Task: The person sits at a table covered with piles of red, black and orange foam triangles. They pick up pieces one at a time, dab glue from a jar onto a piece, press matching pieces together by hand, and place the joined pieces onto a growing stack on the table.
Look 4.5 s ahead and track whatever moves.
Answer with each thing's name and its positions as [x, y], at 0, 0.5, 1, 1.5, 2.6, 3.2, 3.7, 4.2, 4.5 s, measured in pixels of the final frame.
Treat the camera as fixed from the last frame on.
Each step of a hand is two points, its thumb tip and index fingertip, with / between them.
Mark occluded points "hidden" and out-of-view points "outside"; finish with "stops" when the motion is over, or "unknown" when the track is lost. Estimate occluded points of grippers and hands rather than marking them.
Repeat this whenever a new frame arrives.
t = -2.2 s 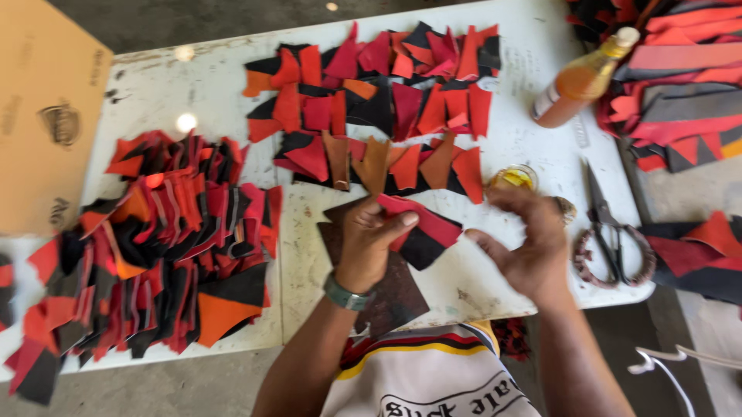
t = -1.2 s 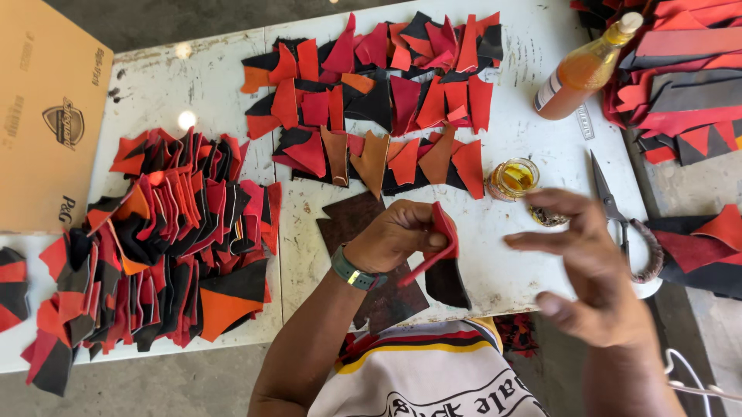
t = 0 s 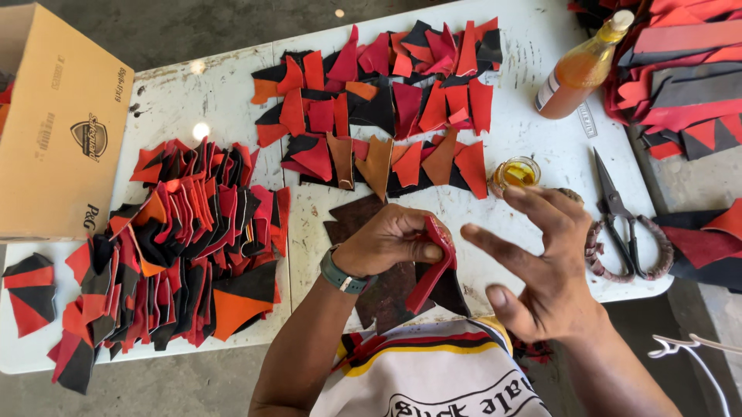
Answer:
red and black foam patchwork piece: [438, 266] [437, 276] [437, 260] [440, 231] [437, 223] [436, 226] stops
left hand: [439, 253]/[448, 248] [436, 267]/[444, 257] [432, 248]/[438, 238] [438, 231]/[438, 218] [428, 214]/[430, 205] [426, 216]/[429, 206] [431, 216]/[430, 209] [432, 222]/[433, 212] [430, 223]/[424, 214]
right hand: [482, 290]/[464, 233] [479, 288]/[467, 230] [461, 300]/[465, 253] [462, 245]/[481, 206] [455, 257]/[481, 199] [457, 241]/[483, 202] [470, 237]/[504, 201] [474, 231]/[506, 199] [504, 215]/[530, 168]

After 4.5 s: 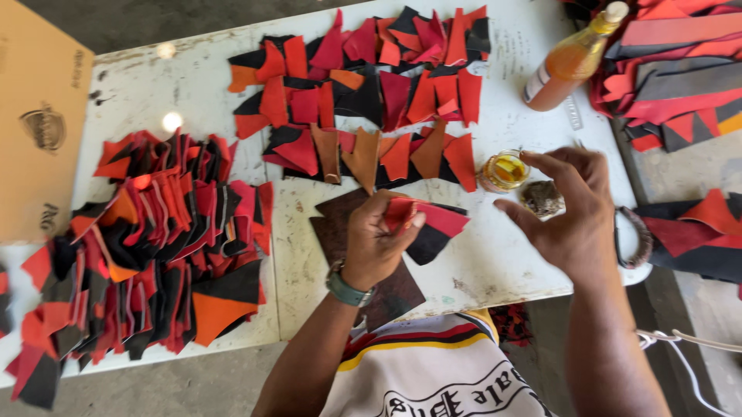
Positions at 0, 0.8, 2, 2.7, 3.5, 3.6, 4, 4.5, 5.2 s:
red and black foam patchwork piece: [428, 226] [431, 234] [425, 241] [422, 236] [405, 225] [403, 225] [410, 225] [408, 229] [414, 226]
left hand: [422, 218]/[416, 208] [424, 229]/[425, 216] [415, 235]/[415, 220] [423, 231]/[423, 218] [397, 223]/[386, 219] [392, 220]/[385, 217] [402, 219]/[394, 214] [405, 221]/[400, 215] [401, 227]/[401, 228]
right hand: [497, 208]/[523, 161] [531, 219]/[540, 186] [512, 294]/[493, 258] [488, 290]/[469, 245] [452, 256]/[462, 197] [465, 247]/[477, 187] [420, 281]/[432, 218] [436, 269]/[442, 207] [439, 277]/[442, 212]

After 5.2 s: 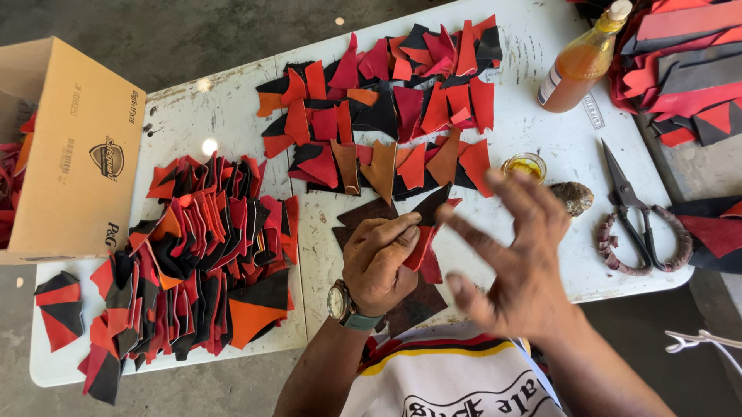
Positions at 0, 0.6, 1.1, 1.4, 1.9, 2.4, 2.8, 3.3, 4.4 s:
red and black foam patchwork piece: [424, 232] [424, 237] [424, 237] [422, 236] [438, 248] [443, 269] [388, 221] [329, 150] [236, 156]
left hand: [413, 233]/[411, 234] [419, 234]/[410, 231] [412, 232]/[408, 233] [411, 231]/[404, 235] [422, 237]/[423, 226] [436, 247]/[440, 238] [388, 207]/[393, 199] [341, 140]/[342, 137] [242, 138]/[246, 131]
right hand: [448, 280]/[449, 217] [443, 288]/[446, 226] [487, 254]/[479, 207] [505, 245]/[498, 194] [529, 269]/[495, 226] [503, 276]/[463, 242] [538, 243]/[498, 228] [526, 232]/[480, 226] [522, 226]/[479, 219]

